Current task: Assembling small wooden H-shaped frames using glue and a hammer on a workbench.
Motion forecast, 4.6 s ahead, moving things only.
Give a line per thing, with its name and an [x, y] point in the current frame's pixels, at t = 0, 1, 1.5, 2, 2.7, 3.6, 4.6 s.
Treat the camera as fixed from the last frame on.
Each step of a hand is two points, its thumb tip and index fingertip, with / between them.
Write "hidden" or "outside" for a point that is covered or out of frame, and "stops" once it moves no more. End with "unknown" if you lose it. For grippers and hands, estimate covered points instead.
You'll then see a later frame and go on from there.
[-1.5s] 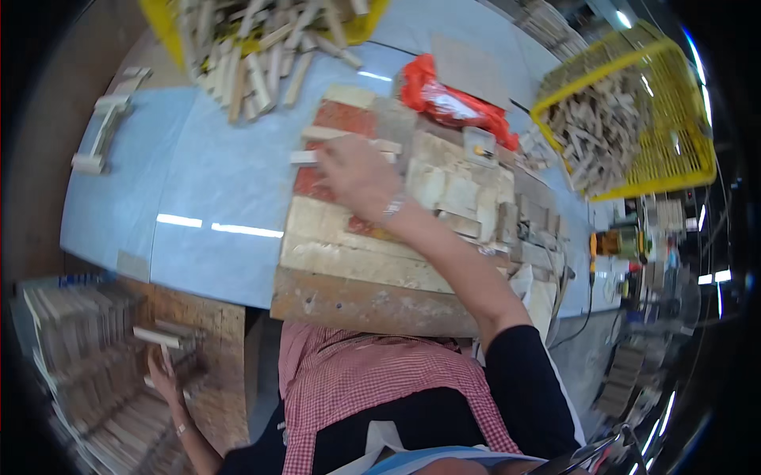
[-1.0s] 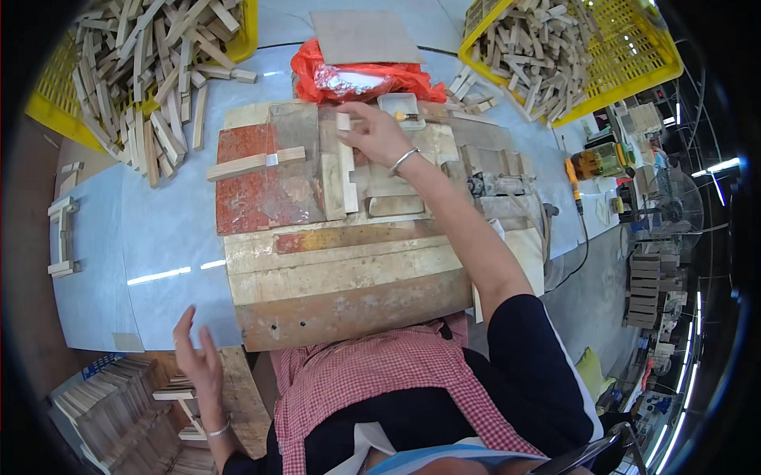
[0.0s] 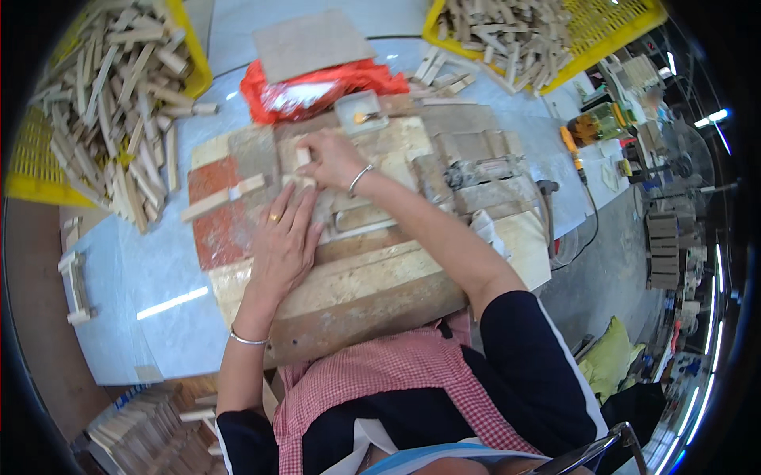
pale notched wooden stick: [304, 166] [314, 189] stops
short wooden crossbar: hidden [444, 79] [348, 198] [349, 202] hidden [368, 200] [366, 200]
notched wooden stick: [224, 197] [224, 197] [224, 197] [224, 197] [210, 206] [420, 186] [411, 188]
left hand: [315, 222]/[314, 194] [308, 225]/[313, 196] [301, 225]/[310, 194] [310, 223]/[313, 195] [415, 252]/[399, 206] [400, 245]/[389, 195] [410, 247]/[419, 204]
right hand: [300, 174]/[302, 149] [452, 100]/[462, 93] [371, 198]/[361, 194] [368, 193]/[351, 185] [210, 212]/[207, 198] [393, 134]/[397, 120] [391, 139]/[393, 132]

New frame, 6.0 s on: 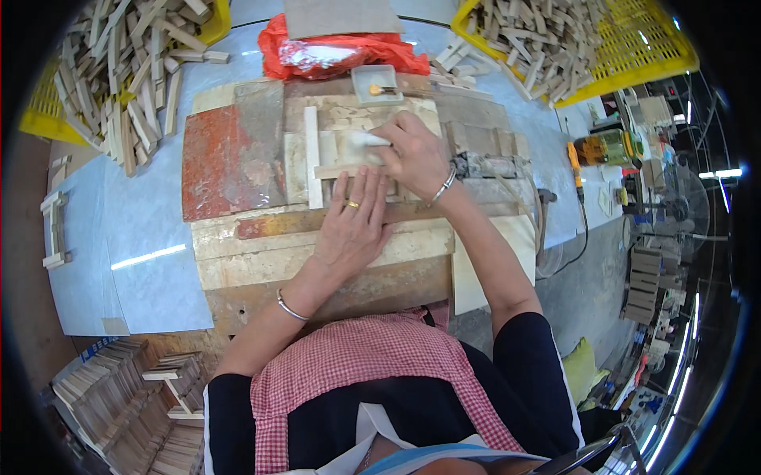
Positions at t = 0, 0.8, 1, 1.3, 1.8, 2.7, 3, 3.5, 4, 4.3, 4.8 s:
pale notched wooden stick: [313, 157] [313, 157] [306, 149] [337, 80] [296, 156] [189, 121] [395, 149] [421, 155] [411, 151] [411, 151] [406, 155]
short wooden crossbar: [353, 171] [369, 170] [352, 162] [321, 122] [241, 171] [173, 154] [345, 167] [365, 168] [357, 171] [361, 170] [367, 167]
notched wooden stick: hidden [417, 155] [399, 148] [327, 166] [206, 154] [263, 143] [283, 141] [312, 152] stops
white cloth rag: [369, 141] [501, 227] [485, 240] [482, 236] [482, 232] [312, 145] [445, 121] [474, 175] [395, 137] [308, 166] [507, 224]
left hand: [390, 226]/[381, 179] [393, 199]/[391, 170] [364, 168]/[362, 155] [316, 114]/[318, 108] [239, 203]/[237, 185] [168, 173]/[164, 155] [341, 176]/[361, 157] [366, 186]/[373, 164] [395, 225]/[371, 170] [388, 234]/[372, 201] [377, 174]/[372, 161]
right hand: [378, 148]/[376, 137] [493, 207]/[482, 200] [481, 235]/[480, 231] [485, 247]/[494, 227] [483, 243]/[485, 226] [320, 167]/[319, 156] [438, 126]/[445, 111] [470, 179]/[472, 163] [404, 143]/[394, 129] [323, 167]/[315, 161] [502, 222]/[512, 209]

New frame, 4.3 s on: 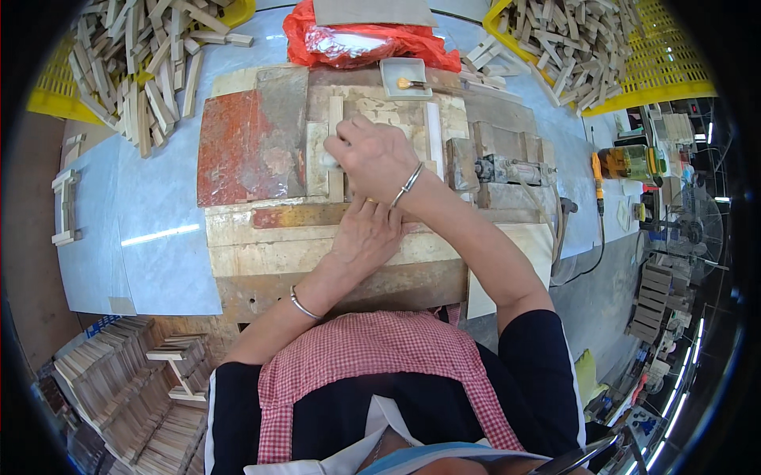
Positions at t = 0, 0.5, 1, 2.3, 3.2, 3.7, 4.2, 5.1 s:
pale notched wooden stick: [435, 142] [434, 156] [157, 303] [158, 359] stops
short wooden crossbar: [384, 165] [391, 163] [177, 309] hidden hidden hidden hidden hidden
notched wooden stick: [337, 145] [334, 145] [158, 339] hidden hidden hidden hidden hidden
white cloth rag: [331, 158] [527, 232] [525, 245] hidden hidden hidden hidden hidden
notched wooden stick: hidden hidden hidden [216, 39] [238, 112] [243, 122] [243, 124] [254, 117]
notched wooden stick: hidden hidden hidden hidden [137, 200] [134, 220] [140, 241] [246, 167]
left hand: [407, 232]/[393, 198] [400, 171]/[396, 158] [192, 310]/[175, 302] [141, 115]/[128, 116] [154, 224]/[137, 216] [130, 231]/[131, 227] [137, 247]/[147, 249] [232, 189]/[223, 162]
right hand: [345, 160]/[338, 153] [522, 229]/[533, 217] [529, 202]/[540, 180] [247, 51]/[250, 36] [298, 98]/[294, 97] [299, 131]/[294, 116] [302, 131]/[288, 117] [309, 118]/[300, 106]

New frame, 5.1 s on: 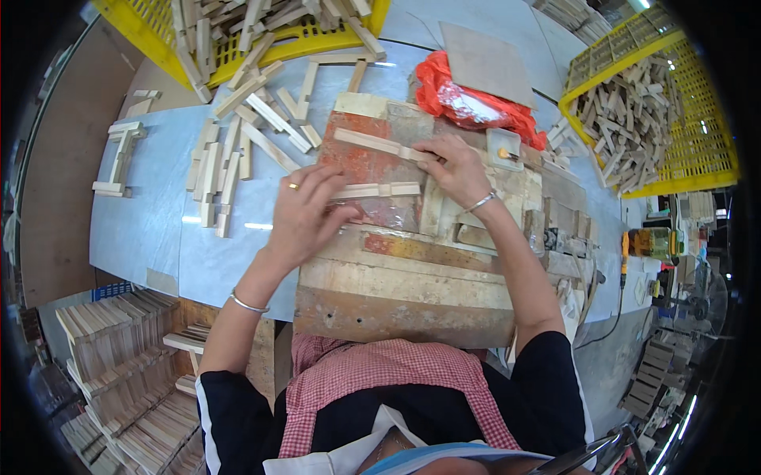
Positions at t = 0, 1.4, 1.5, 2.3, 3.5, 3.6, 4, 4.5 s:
notched wooden stick: [383, 145] [384, 175] stops
notched wooden stick: [271, 148] [248, 175] [254, 179] [379, 205] [375, 197] stops
notched wooden stick: [307, 90] [347, 103] [354, 106] [379, 162] [386, 161] stops
notched wooden stick: [278, 122] [278, 122] [278, 122] [278, 122] [242, 179] [244, 186] [241, 182] [394, 221]
notched wooden stick: [298, 118] [298, 118] [298, 118] [298, 118] [298, 94] [302, 94] [381, 60] [388, 132]
left hand: [345, 205]/[345, 177] [262, 211]/[262, 194] [265, 216]/[265, 197] [350, 218]/[359, 204] [224, 183]/[222, 159] [227, 193]/[220, 168] [243, 198]/[261, 173] [361, 236]/[371, 216]
right hand: [426, 162]/[420, 149] [391, 111]/[394, 97] [397, 115]/[399, 102] [428, 157]/[418, 153] [328, 98]/[331, 91] [343, 89]/[337, 88] [416, 83]/[400, 89] [418, 133]/[423, 126]

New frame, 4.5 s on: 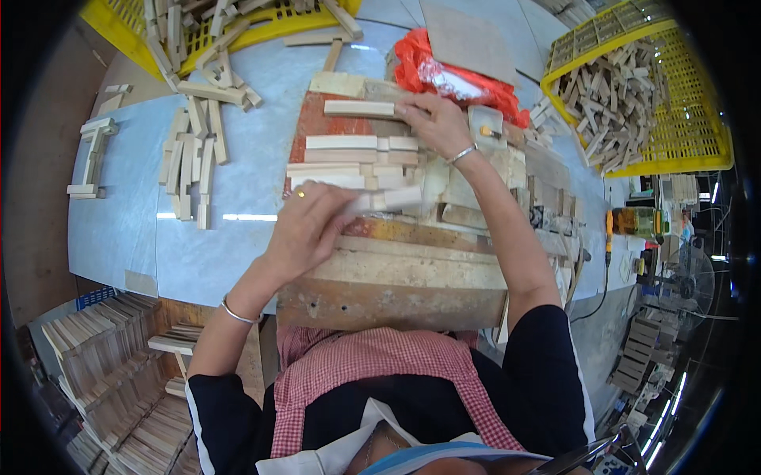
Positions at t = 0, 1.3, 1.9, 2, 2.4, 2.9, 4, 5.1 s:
notched wooden stick: [376, 201] [368, 186] [349, 178] stops
notched wooden stick: [212, 91] [212, 91] [221, 93] [222, 95] [207, 102] [177, 138] [366, 193] [351, 189]
notched wooden stick: [341, 17] [341, 17] [340, 12] [339, 12] [343, 8] [325, 23] [356, 85] [348, 102]
notched wooden stick: [317, 38] [317, 38] [317, 38] [317, 38] [317, 38] [317, 38] [317, 38] [333, 41]
left hand: [341, 219]/[351, 196] [344, 206]/[350, 196] [203, 102]/[209, 86] [196, 98]/[203, 83] [178, 114]/[179, 103] [183, 161]/[170, 151] [337, 213]/[349, 194] [236, 75]/[218, 82]
right hand: [397, 110]/[401, 103] [405, 122]/[396, 118] [352, 47]/[343, 42] [350, 46]/[344, 40] [366, 40]/[362, 34] [359, 34]/[354, 41] [396, 97]/[385, 91] [356, 44]/[354, 39]

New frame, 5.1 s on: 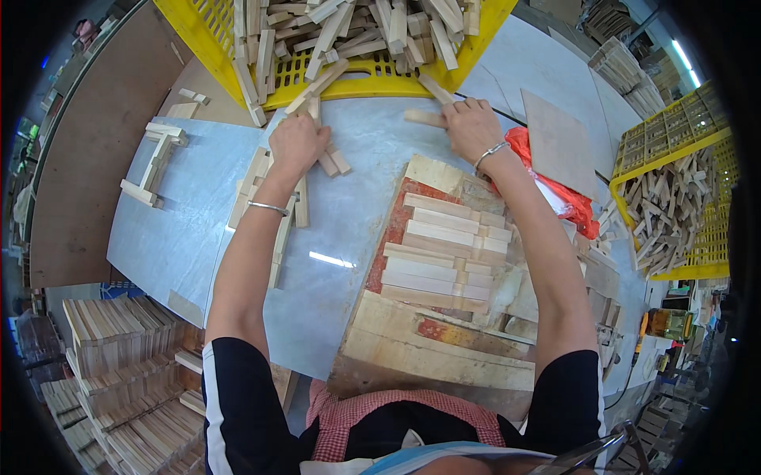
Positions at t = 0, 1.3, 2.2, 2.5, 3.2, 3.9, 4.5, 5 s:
notched wooden stick: [453, 247] [453, 247] [453, 247] [453, 247] [453, 247] [438, 232] [443, 225] hidden
notched wooden stick: [436, 258] [436, 258] [436, 258] [436, 258] [436, 258] [434, 244] [439, 238] hidden
notched wooden stick: [438, 271] [438, 271] [438, 271] [438, 271] [438, 271] [430, 254] [436, 249] hidden
notched wooden stick: [455, 235] [455, 235] [455, 235] [455, 235] [455, 235] [443, 221] [446, 214] hidden
notched wooden stick: [435, 285] [435, 285] [435, 285] [435, 285] [435, 285] [426, 266] [434, 259] hidden
notched wooden stick: [459, 222] [459, 222] [459, 222] [459, 222] [459, 222] [447, 209] [449, 202] hidden
notched wooden stick: [434, 298] [434, 298] [434, 298] [434, 298] [434, 298] [425, 277] [432, 270] hidden
notched wooden stick: [453, 209] [453, 209] [453, 209] [453, 209] [453, 209] [449, 195] [452, 191] hidden
notched wooden stick: [433, 119] [454, 172] [442, 184] [444, 184] [442, 171] [453, 178] [455, 178] hidden
notched wooden stick: [315, 89] [300, 310] [436, 303] [434, 303] [420, 288] [420, 286] [428, 279] hidden
notched wooden stick: [280, 159] [280, 159] [280, 159] [280, 159] [280, 159] [280, 159] [263, 147] [120, 236]
left hand: [325, 126]/[306, 128] [280, 309]/[291, 297] [410, 320]/[426, 310] [424, 328]/[434, 321] [406, 301]/[416, 279] [423, 198]/[408, 163] [258, 179]/[248, 175] [140, 265]/[140, 279]
right hand: [453, 125]/[451, 118] [477, 180]/[478, 168] [470, 191]/[463, 178] [473, 194]/[468, 181] [473, 190]/[464, 177] [494, 206]/[497, 182] [527, 212]/[526, 191] [526, 212]/[526, 192]

